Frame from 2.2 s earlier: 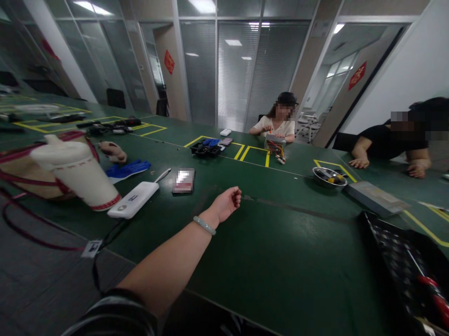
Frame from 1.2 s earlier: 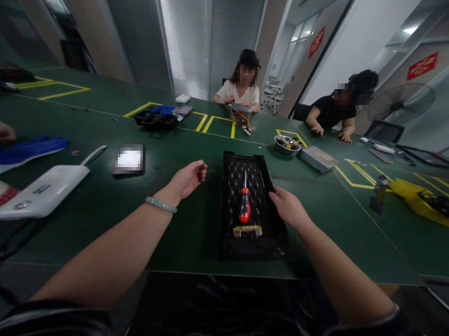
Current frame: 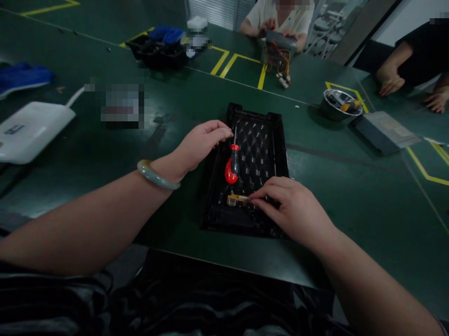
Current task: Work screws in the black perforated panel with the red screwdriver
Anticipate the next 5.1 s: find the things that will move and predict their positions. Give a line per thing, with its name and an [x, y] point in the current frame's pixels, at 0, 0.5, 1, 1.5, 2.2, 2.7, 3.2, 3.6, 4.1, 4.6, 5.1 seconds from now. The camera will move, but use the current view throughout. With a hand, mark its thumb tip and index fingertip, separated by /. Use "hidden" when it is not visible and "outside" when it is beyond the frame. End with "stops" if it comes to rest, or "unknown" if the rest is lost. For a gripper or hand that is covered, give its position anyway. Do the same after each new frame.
red and black screwdriver: [234, 159] [234, 159] [234, 159] [234, 159] [234, 159] [234, 159] [233, 161] [332, 123] [344, 184] [337, 188] [349, 182]
small yellow USB circuit board: [241, 201] [242, 196] [233, 224] [235, 224] [235, 225] [233, 225] [239, 225] stops
left hand: [230, 133]/[231, 137] [230, 133]/[231, 138] [231, 132]/[231, 139] [231, 133]/[230, 140] [232, 134]/[231, 140] [230, 133]/[231, 139] [226, 124]/[228, 132] [224, 117]/[230, 129] [226, 121]/[232, 132] [228, 125]/[232, 136] [244, 177]/[254, 182]
right hand: [254, 202]/[251, 200] [257, 197]/[257, 197] [250, 221]/[247, 221] [248, 221]/[247, 221] [244, 223]/[240, 221] [241, 221]/[230, 209] [241, 157]/[228, 153] [250, 165]/[241, 156] [336, 188]/[309, 169] [324, 186]/[319, 185] [348, 188]/[342, 184]

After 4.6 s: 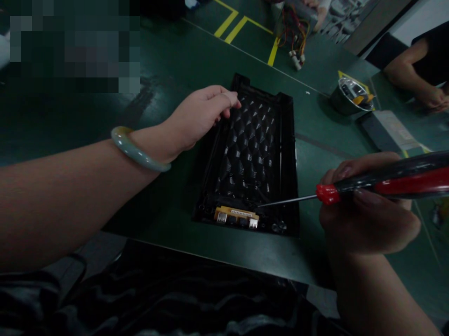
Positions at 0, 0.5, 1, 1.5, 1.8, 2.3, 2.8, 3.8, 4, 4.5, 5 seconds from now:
red and black screwdriver: [372, 184] [388, 179] [392, 171] [380, 171] [376, 176] [361, 181] [353, 183] [351, 186] [350, 186] [342, 196] [333, 205]
left hand: [235, 96]/[238, 112] [252, 162]/[262, 170] [248, 188]/[254, 186] [250, 176]/[251, 175] [250, 170]/[251, 168] [252, 137]/[250, 133] [251, 167]/[250, 161] [227, 201]/[217, 200] [227, 199]/[216, 197] [226, 193]/[214, 196] [223, 197]/[214, 200]
right hand: [356, 181]/[348, 179] [386, 186]/[381, 180] [395, 177]/[383, 177] [389, 180]/[394, 185] [370, 182]/[377, 190] [337, 192]/[339, 177] [327, 193]/[327, 178] [328, 194]/[330, 179] [326, 194]/[332, 178] unknown

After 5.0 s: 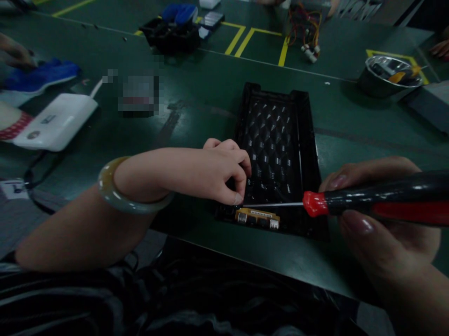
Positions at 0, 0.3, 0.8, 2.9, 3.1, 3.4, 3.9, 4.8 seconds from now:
red and black screwdriver: [358, 201] [359, 195] [353, 202] hidden hidden hidden [306, 92] [332, 97]
right hand: [327, 212]/[336, 191] [319, 220]/[365, 179] [317, 224]/[338, 155] [232, 212]/[232, 161] [243, 194]/[251, 147] [284, 141]/[285, 114] [264, 146]/[266, 127] [302, 123]/[312, 128]

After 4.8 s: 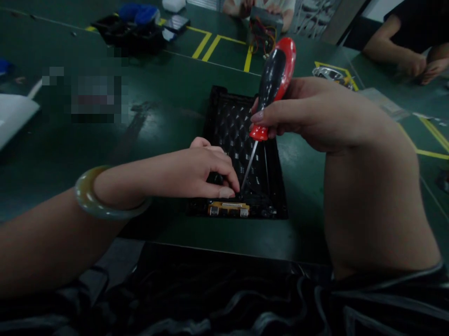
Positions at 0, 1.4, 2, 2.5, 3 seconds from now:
red and black screwdriver: [269, 98] [272, 109] [276, 100] [275, 101] hidden
left hand: [233, 194]/[236, 194] [240, 197]/[242, 197] [237, 201]/[246, 204] stops
right hand: [251, 120]/[259, 124] [259, 128]/[266, 129] [261, 127]/[262, 130] [257, 130]/[258, 134] unknown

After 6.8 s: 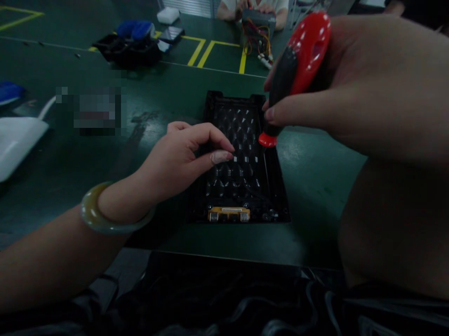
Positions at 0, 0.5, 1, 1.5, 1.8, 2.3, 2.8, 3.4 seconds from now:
red and black screwdriver: hidden [280, 87] [277, 89] [282, 89] [281, 89] [285, 98] [389, 160] [337, 181]
left hand: [228, 155]/[228, 153] [250, 196]/[254, 202] [250, 201]/[249, 204] [255, 205]/[249, 202] [256, 194]/[252, 200] [237, 188]/[243, 197] [237, 194]/[244, 203] [241, 203]/[247, 212]

